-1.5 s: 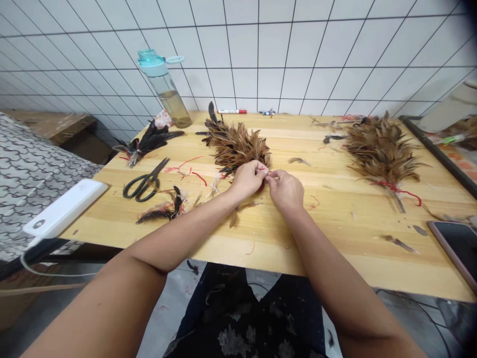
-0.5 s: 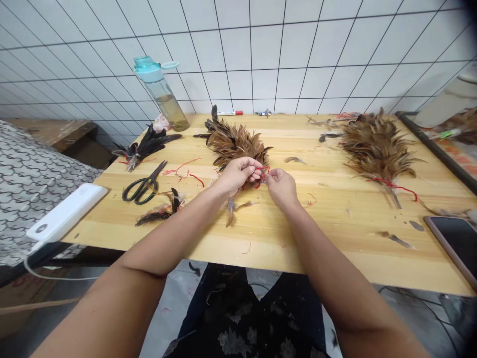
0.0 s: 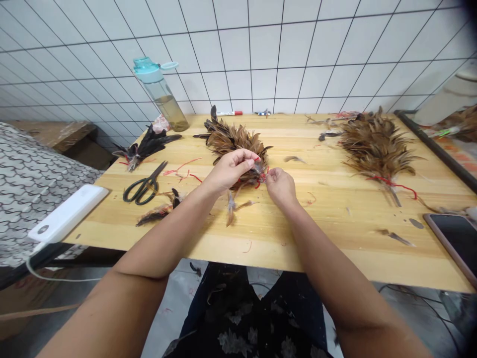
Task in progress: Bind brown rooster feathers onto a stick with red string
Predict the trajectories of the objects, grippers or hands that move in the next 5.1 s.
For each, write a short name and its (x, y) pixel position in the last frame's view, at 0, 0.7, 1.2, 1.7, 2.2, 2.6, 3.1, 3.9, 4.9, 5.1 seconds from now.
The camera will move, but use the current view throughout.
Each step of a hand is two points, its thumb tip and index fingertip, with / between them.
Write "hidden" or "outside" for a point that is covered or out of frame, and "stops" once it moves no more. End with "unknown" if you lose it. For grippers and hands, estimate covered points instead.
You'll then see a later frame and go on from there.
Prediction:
left hand: (256, 164)/(258, 162) (260, 166)/(261, 160) (267, 173)/(265, 172) (259, 172)/(264, 170) (262, 172)/(264, 173) (264, 174)/(264, 173) (258, 173)/(265, 176) (262, 172)/(265, 173) stops

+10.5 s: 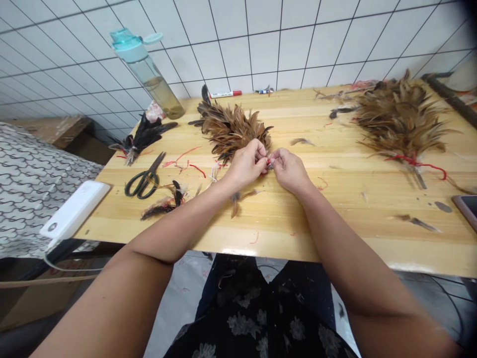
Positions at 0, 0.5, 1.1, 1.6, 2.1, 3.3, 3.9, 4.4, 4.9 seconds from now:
left hand: (265, 161)/(266, 156) (263, 164)/(270, 159) (261, 164)/(267, 159) (261, 161)/(267, 158) (263, 160)/(265, 161) (261, 165)/(263, 167) (260, 164)/(265, 164) (261, 165)/(264, 165) (263, 164)/(261, 170)

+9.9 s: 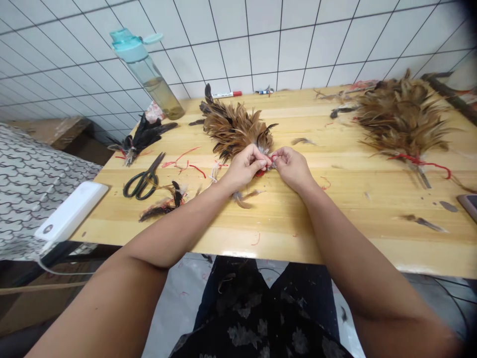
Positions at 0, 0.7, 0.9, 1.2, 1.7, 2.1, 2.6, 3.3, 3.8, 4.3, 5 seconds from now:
brown feather duster on a stick: (238, 129) (235, 129) (235, 130) (234, 130) (234, 130) (247, 124) (240, 123) (208, 135) (194, 153) (200, 132) (223, 100)
short piece of red string: (272, 157) (283, 155) (297, 152) (320, 148) (324, 150) stops
left hand: (269, 162)/(262, 161) (267, 161)/(263, 162) (266, 163)/(264, 163) (265, 165)/(263, 164) (266, 161)/(263, 161) (270, 164)/(268, 166) (257, 149)/(255, 151) (247, 139)/(246, 142) (256, 139)/(258, 139) (256, 144)/(257, 143) (280, 136)/(284, 135)
right hand: (274, 158)/(272, 158) (289, 146)/(288, 151) unknown

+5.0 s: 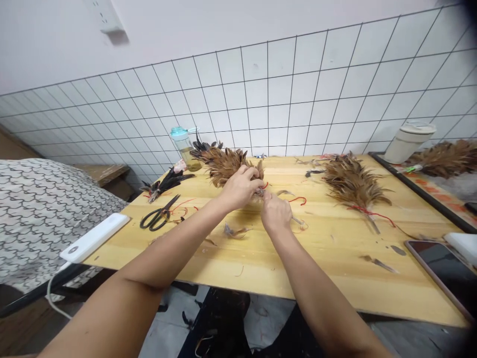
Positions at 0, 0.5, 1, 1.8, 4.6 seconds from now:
brown feather duster on a stick: (227, 166) (241, 163) (245, 166) (252, 170) (234, 181)
left hand: (260, 189)/(264, 188) (247, 178)/(250, 178) (245, 202)/(246, 204) (254, 201)/(258, 204) (249, 201)/(249, 208)

